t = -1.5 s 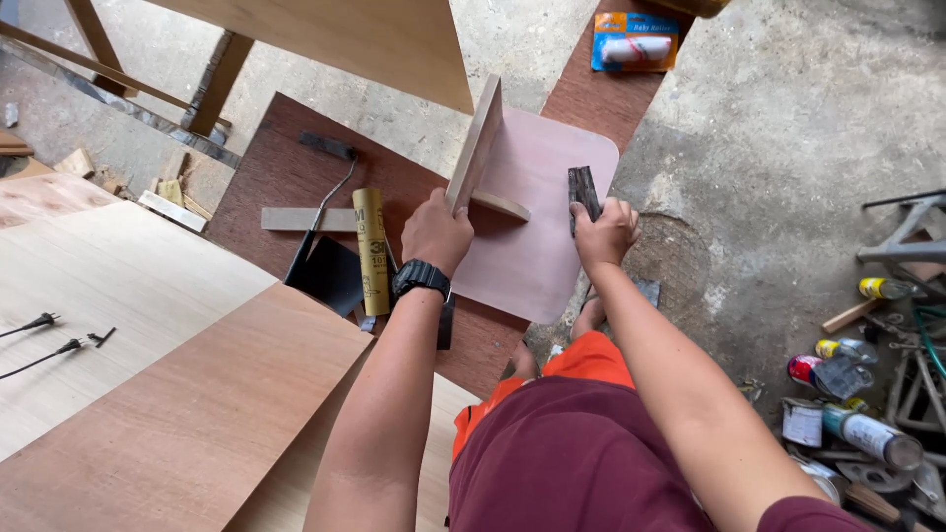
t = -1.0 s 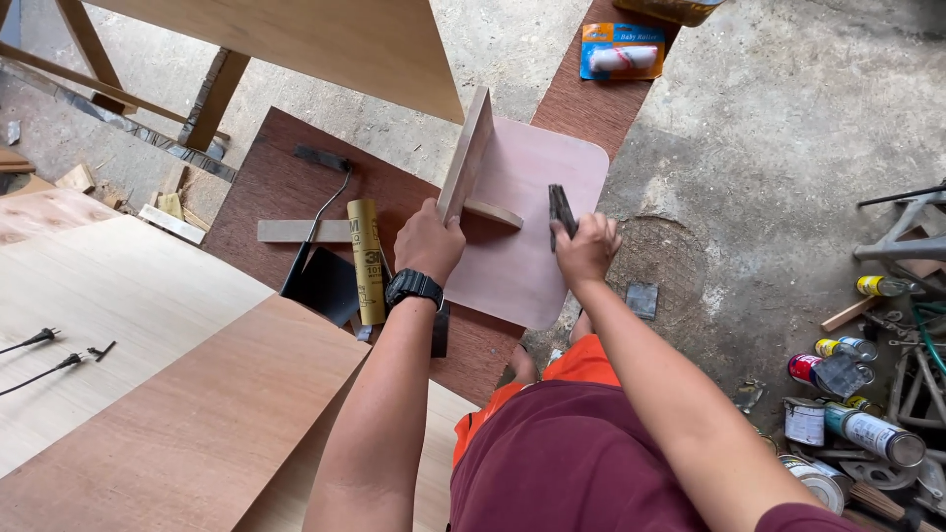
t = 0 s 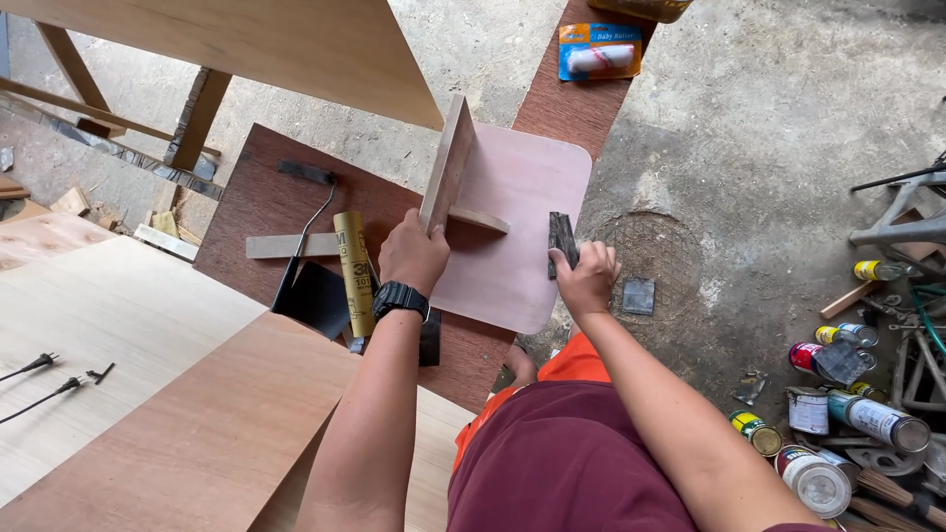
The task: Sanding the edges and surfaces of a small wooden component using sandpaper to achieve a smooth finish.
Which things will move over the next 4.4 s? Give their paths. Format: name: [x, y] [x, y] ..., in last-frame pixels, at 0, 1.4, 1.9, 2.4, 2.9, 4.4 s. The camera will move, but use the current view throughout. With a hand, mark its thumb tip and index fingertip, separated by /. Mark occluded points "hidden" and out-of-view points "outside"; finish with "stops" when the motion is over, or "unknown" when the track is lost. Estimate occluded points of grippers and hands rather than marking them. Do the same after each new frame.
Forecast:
folded dark gray sandpaper: [562, 241] [576, 210] [575, 204] [568, 230] [564, 245] [574, 207]
right hand: [550, 252]/[576, 259] [562, 220]/[587, 228] [562, 216]/[581, 225] [553, 243]/[573, 251] [554, 257]/[577, 267] [564, 219]/[583, 232]

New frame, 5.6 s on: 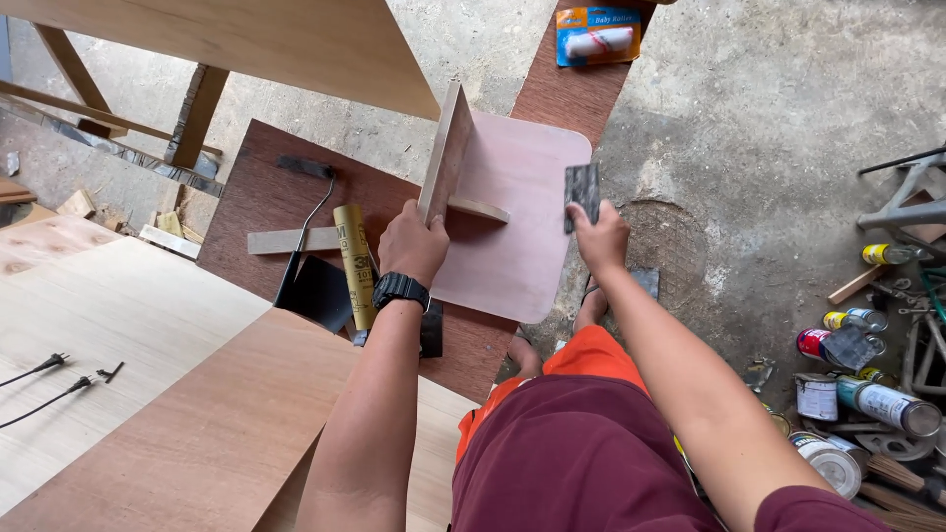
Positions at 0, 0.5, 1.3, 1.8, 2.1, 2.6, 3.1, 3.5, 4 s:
folded dark gray sandpaper: [582, 194] [573, 194] [563, 194] [577, 169] [601, 182] [615, 208] [606, 225] [611, 235] [607, 236]
right hand: [570, 206]/[586, 219] [558, 206]/[584, 219] [553, 206]/[576, 220] [561, 183]/[585, 198] [591, 193]/[597, 197] [620, 224]/[623, 213] [621, 224]/[621, 236] [627, 224]/[626, 223] [615, 230]/[616, 223]

